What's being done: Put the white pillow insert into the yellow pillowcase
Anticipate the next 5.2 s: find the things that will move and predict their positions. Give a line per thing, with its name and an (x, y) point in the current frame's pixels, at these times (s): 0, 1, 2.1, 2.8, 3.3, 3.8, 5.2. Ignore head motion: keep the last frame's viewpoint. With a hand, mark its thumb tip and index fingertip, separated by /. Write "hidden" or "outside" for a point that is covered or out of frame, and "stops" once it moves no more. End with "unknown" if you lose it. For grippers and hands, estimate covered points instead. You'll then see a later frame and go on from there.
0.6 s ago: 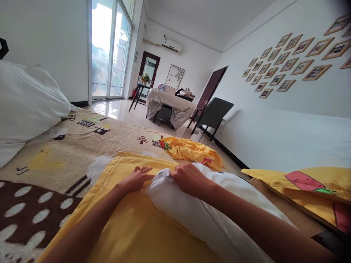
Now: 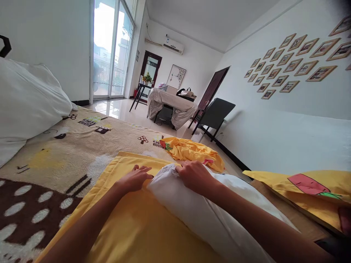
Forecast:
white pillow insert: (219, 216) (222, 217) (224, 216) (229, 217) (231, 218) (233, 219) (238, 221)
yellow pillowcase: (134, 223) (136, 222) (134, 223) (134, 228) (140, 225) (137, 224) (147, 238)
left hand: (138, 182)/(153, 182) (143, 209)/(153, 184) (148, 204)/(156, 183) (146, 204)/(159, 179) (154, 185)/(161, 185) (161, 182)/(166, 180) (160, 219)/(163, 220)
right hand: (183, 171)/(182, 176) (175, 183)/(173, 187) (170, 180)/(177, 183) (158, 192)/(156, 192) unknown

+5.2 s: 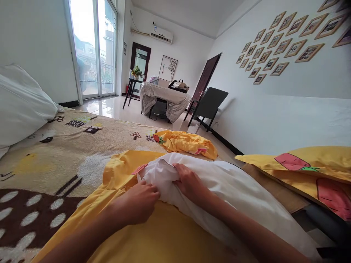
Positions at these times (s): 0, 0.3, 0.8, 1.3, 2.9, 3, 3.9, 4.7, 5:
white pillow insert: (222, 201) (222, 200) (224, 200) (225, 202) hidden hidden (222, 208) (223, 204) (221, 215)
yellow pillowcase: (137, 226) (137, 230) (135, 231) (143, 225) (141, 228) (140, 227) (137, 223) (128, 230) (140, 233)
left hand: (149, 208)/(153, 208) (153, 213)/(155, 207) (152, 208)/(154, 213) (160, 194)/(161, 202) (170, 206)/(169, 207) (167, 201)/(163, 202) (139, 169)/(144, 166) (157, 172)/(155, 184) (163, 180)/(164, 185)
right hand: (178, 180)/(170, 168) (175, 175)/(167, 166) (161, 200)/(161, 203) (164, 196)/(159, 200) unknown

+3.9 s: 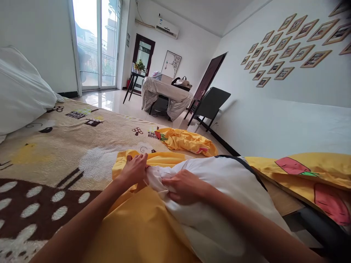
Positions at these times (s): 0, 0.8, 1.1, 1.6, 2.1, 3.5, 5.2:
white pillow insert: (225, 208) (228, 203) (228, 214) (234, 212) (257, 212) (241, 179) (241, 179)
yellow pillowcase: (140, 219) (134, 227) (144, 230) (147, 226) (136, 224) (132, 179) (148, 171)
left hand: (143, 166)/(147, 163) (163, 169)/(160, 181) (170, 177)/(170, 183) (164, 169)/(157, 176) (127, 182)/(113, 197) (130, 155)/(126, 152) unknown
right hand: (170, 194)/(168, 190) (156, 211)/(154, 208) (166, 171)/(165, 170) outside/(158, 218) (167, 202)/(166, 201) (139, 170)/(137, 168) (151, 151)/(150, 156)

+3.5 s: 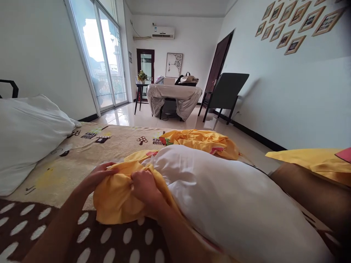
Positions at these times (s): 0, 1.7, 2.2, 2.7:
yellow pillowcase: (126, 196) (134, 188) (133, 188) (139, 189)
right hand: (133, 186)/(133, 183) (136, 166)/(136, 170) (141, 167)/(149, 170) (140, 165)/(148, 169)

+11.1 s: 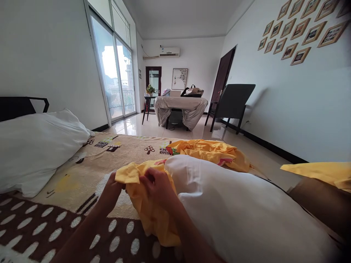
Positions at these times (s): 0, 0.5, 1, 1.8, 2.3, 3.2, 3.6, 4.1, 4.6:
yellow pillowcase: (148, 201) (149, 201) (149, 204) (144, 204) (141, 203) (141, 203) (142, 203) (142, 201) (147, 213)
right hand: (141, 178)/(147, 185) (151, 181)/(152, 186) (139, 176)/(144, 182) (137, 178)/(139, 183) (133, 181)/(135, 186) (134, 181)/(132, 184) (135, 179)/(134, 183) (144, 194)/(145, 198) (139, 194)/(129, 196)

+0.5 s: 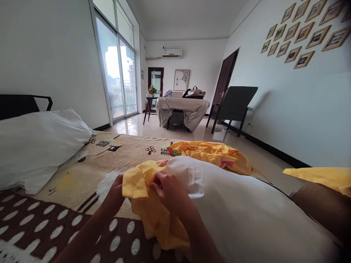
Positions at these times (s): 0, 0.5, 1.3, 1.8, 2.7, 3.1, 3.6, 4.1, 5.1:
yellow pillowcase: (151, 201) (151, 204) (146, 204) (143, 203) (143, 203) (144, 203) (144, 201) (149, 213) (151, 205)
left hand: (134, 184)/(132, 176) (138, 184)/(139, 175) (137, 180)/(131, 191) (133, 180)/(122, 190) (136, 179)/(134, 178) (138, 179)/(131, 186) (133, 182)/(127, 187) (135, 197)/(130, 204) (141, 185)/(141, 181)
right hand: (152, 182)/(154, 187) (142, 176)/(146, 182) (139, 178)/(141, 183) (135, 181)/(137, 186) (136, 181)/(134, 184) (137, 179)/(136, 182) (146, 194)/(147, 199) (140, 194)/(131, 196) (146, 178)/(141, 175)

